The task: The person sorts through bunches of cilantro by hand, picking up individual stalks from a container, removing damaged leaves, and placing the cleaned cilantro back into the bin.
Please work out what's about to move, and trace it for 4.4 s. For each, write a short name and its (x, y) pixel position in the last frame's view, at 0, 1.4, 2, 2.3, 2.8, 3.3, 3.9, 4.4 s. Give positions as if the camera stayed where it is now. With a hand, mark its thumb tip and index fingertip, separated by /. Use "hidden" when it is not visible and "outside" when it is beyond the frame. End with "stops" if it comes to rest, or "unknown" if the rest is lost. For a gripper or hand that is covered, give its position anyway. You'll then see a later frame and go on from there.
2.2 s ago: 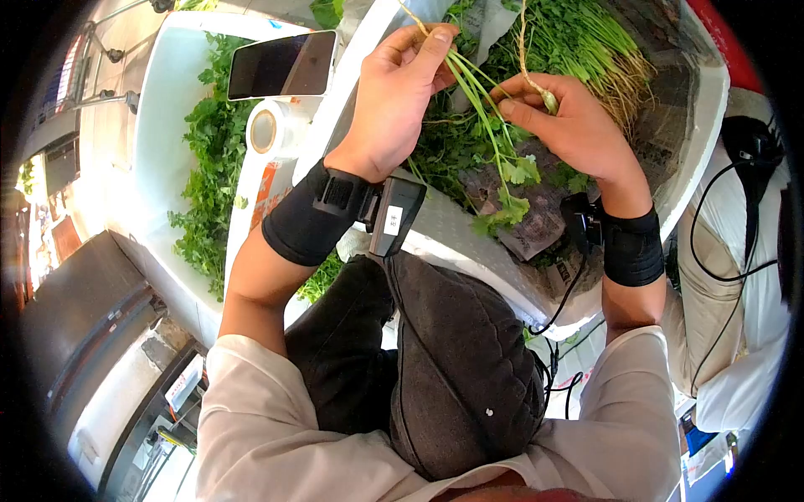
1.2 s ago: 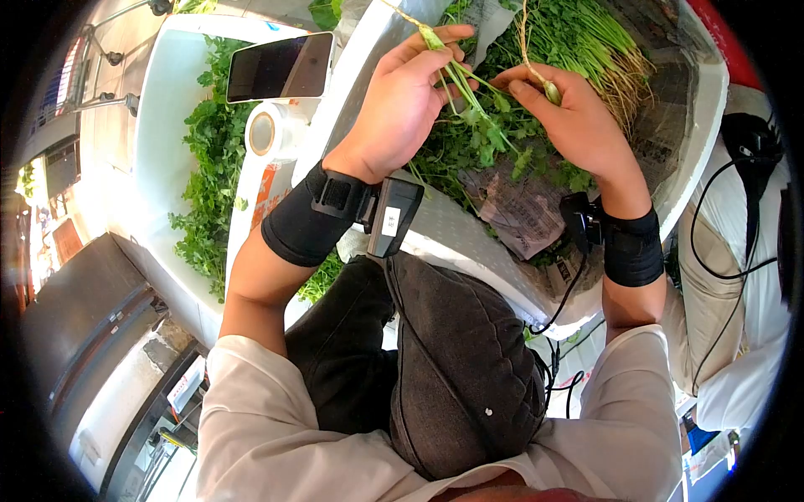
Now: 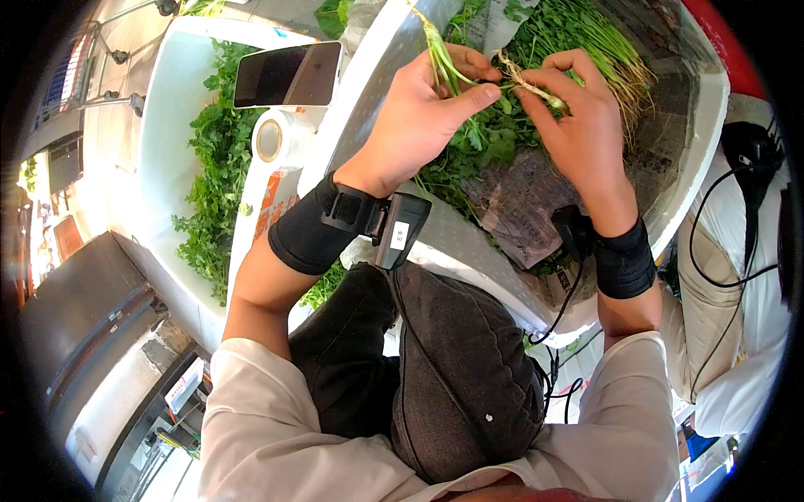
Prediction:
cilantro bunch with roots: (447, 70) (487, 97) (456, 62) (480, 77) (496, 73) (454, 50) (463, 53) (442, 69)
cilantro stalk with root: (554, 103) (606, 87) (577, 112) (552, 109) (539, 109) (502, 143) (549, 108) (546, 93)
left hand: (490, 83)/(488, 65) (480, 120)/(475, 107) (478, 91)/(478, 77) (492, 102)/(497, 86) (493, 89)/(495, 69) (458, 50)/(464, 41) (464, 53)/(473, 35) (436, 35)/(450, 25)
right hand: (524, 88)/(526, 73) (578, 58)/(582, 43) (533, 104)/(535, 91) (508, 101)/(510, 81) (506, 98)/(510, 84) (486, 148)/(477, 135) (508, 96)/(502, 76) (513, 94)/(508, 77)

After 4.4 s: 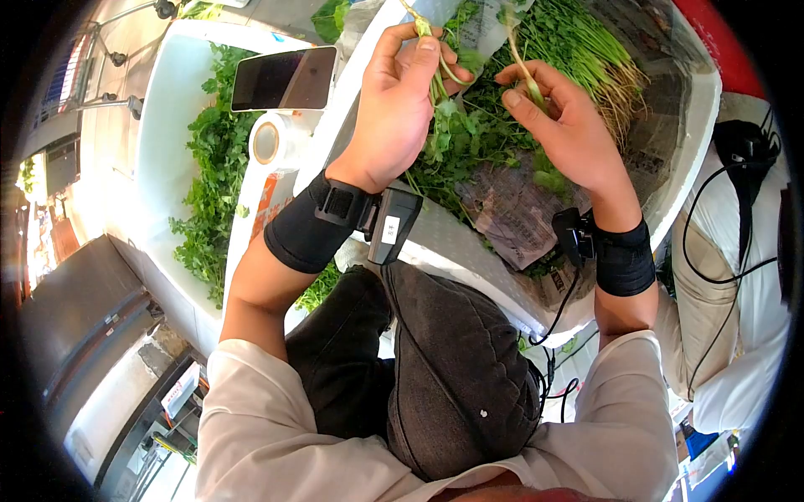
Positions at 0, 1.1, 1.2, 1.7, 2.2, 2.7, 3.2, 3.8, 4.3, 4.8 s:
cilantro bunch with roots: (435, 73) (480, 76) (475, 74) (436, 72) (443, 73) (439, 94) (433, 95) (435, 92) (438, 93) (430, 99)
cilantro stalk with root: (536, 95) (500, 81) (493, 79) hidden hidden hidden hidden hidden hidden hidden
left hand: (429, 41)/(443, 30) (490, 86)/(514, 72) (485, 81)/(507, 71) (409, 35)/(436, 31) (412, 36)/(436, 28) (398, 33)/(415, 42) (414, 30)/(430, 45) (416, 31)/(434, 49) (425, 35)/(439, 47) (412, 29)/(421, 53)
right hand: (504, 97)/(499, 81) (503, 92)/(514, 80) (504, 94)/(511, 82) (498, 97)/(496, 77) (485, 122)/(482, 95) (479, 127)/(476, 98) (492, 117)/(484, 100) (488, 123)/(485, 108) (492, 115)/(483, 95) (497, 119)/(492, 105)

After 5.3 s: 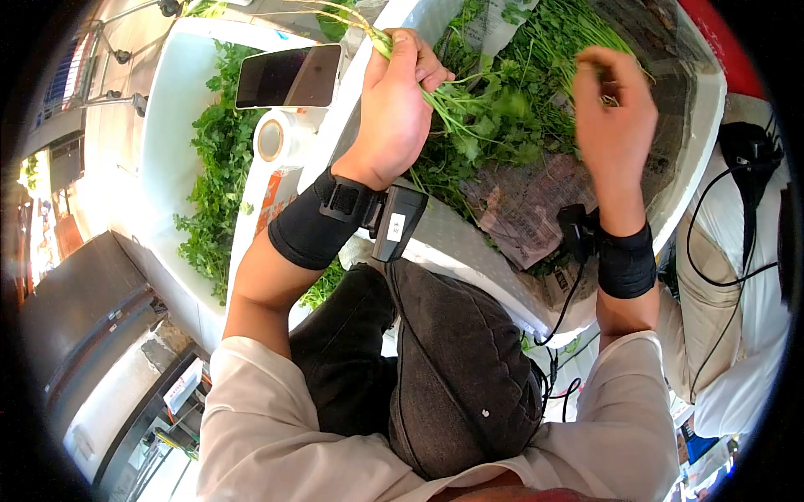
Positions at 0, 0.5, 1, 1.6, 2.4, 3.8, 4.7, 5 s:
cilantro bunch with roots: (437, 100) (445, 103) (442, 101) (439, 109) (466, 107) (385, 67) (412, 75) (409, 76)
left hand: (408, 27)/(416, 53) (419, 26)/(430, 53) (437, 33)/(442, 62) (425, 33)/(435, 57) (475, 76)/(489, 79) (352, 36)/(362, 23) (371, 31)/(387, 25) (376, 28)/(394, 33)
right hand: (582, 60)/(584, 49) (498, 115)/(485, 96) (485, 129)/(478, 114) (560, 69)/(562, 57) (518, 82)/(513, 44) (489, 181)/(472, 133) (540, 121)/(531, 99) (546, 117)/(542, 102)

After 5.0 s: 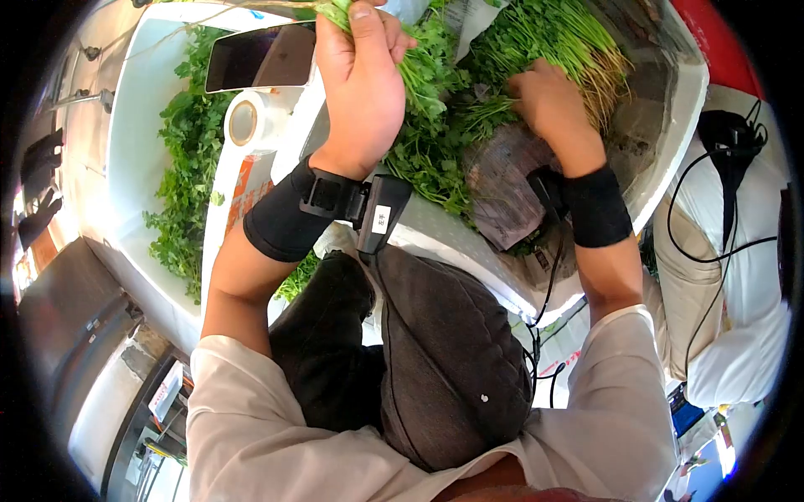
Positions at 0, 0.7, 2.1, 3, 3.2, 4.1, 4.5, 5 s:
cilantro bunch with roots: (396, 50) (416, 46) (442, 68) (418, 57) (426, 58) (419, 57) (422, 58) (425, 62)
cilantro stalk with thin root: hidden (517, 38) (493, 54) (465, 59) (477, 65) (486, 68) (473, 65) (480, 75)
left hand: (364, 0)/(382, 6) (452, 36)/(450, 34) (485, 71)/(481, 61) (452, 34)/(454, 36) (470, 48)/(465, 47) (462, 46)/(459, 38) (469, 43)/(466, 42) (466, 47)/(468, 46)
right hand: (526, 99)/(522, 84) (555, 38)/(555, 30) (497, 61)/(498, 24) (493, 78)/(487, 57) (488, 78)/(484, 47) (497, 73)/(488, 51) (492, 82)/(487, 61) (493, 78)/(488, 48)

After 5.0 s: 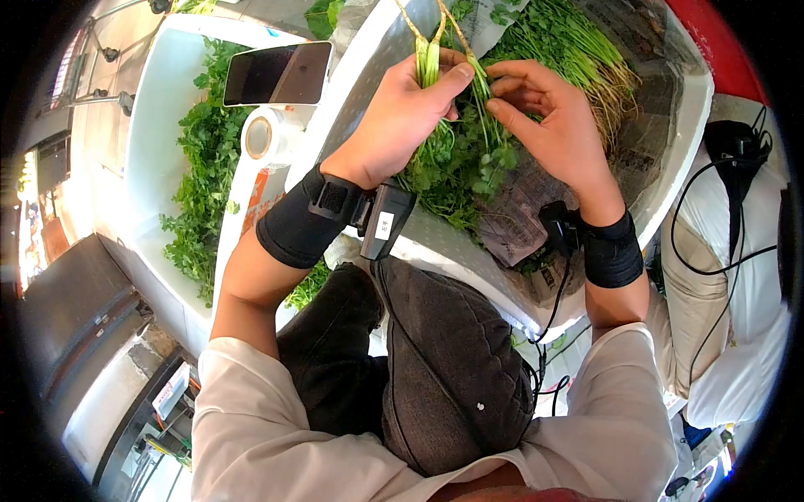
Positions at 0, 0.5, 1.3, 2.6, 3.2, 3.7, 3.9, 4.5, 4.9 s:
cilantro bunch with roots: (430, 83) (432, 85) (433, 85) (446, 93) (412, 91) (411, 86) (414, 86) (419, 84) (431, 84)
cilantro stalk with thin root: (482, 95) (490, 97) (488, 109) (492, 124) (467, 96) (469, 87) (467, 89) (465, 92) (489, 85)
left hand: (469, 68)/(471, 67) (478, 81)/(472, 72) (473, 77)/(478, 70) (490, 96)/(491, 93) (434, 42)/(448, 43) (439, 43)/(441, 44) (447, 47)/(449, 58) (461, 60)/(463, 61) (477, 72)/(486, 69)
right hand: (494, 98)/(489, 68) (503, 97)/(494, 69) (503, 99)/(494, 81) (502, 92)/(501, 74) (521, 75)/(513, 64) (483, 110)/(475, 69) (477, 122)/(471, 69) (492, 97)/(490, 81) (518, 71)/(519, 61)

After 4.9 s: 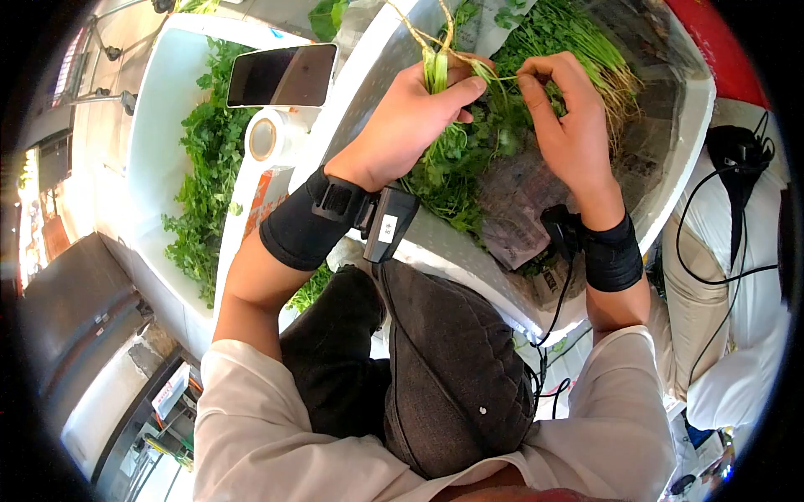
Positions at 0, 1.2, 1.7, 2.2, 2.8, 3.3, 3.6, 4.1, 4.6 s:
cilantro bunch with roots: (437, 88) (444, 91) (445, 96) (425, 99) (423, 94) (442, 93) (444, 95) (451, 98) (456, 101)
cilantro stalk with thin root: (495, 90) (493, 102) (484, 107) (472, 82) (480, 91) (493, 96) (493, 85) stops
left hand: (483, 76)/(492, 74) (488, 86)/(491, 76) (471, 64)/(483, 57) (445, 43)/(452, 41) (451, 44)/(453, 44) (486, 88)/(485, 86) (486, 89)/(485, 90) (497, 105)/(496, 97) (493, 117)/(493, 106)
right hand: (524, 76)/(525, 66) (505, 104)/(506, 78) (508, 122)/(515, 96) (520, 93)/(517, 70) (503, 111)/(483, 89) (497, 114)/(490, 95) (506, 101)/(497, 93) (507, 103)/(503, 87) (510, 96)/(504, 82)

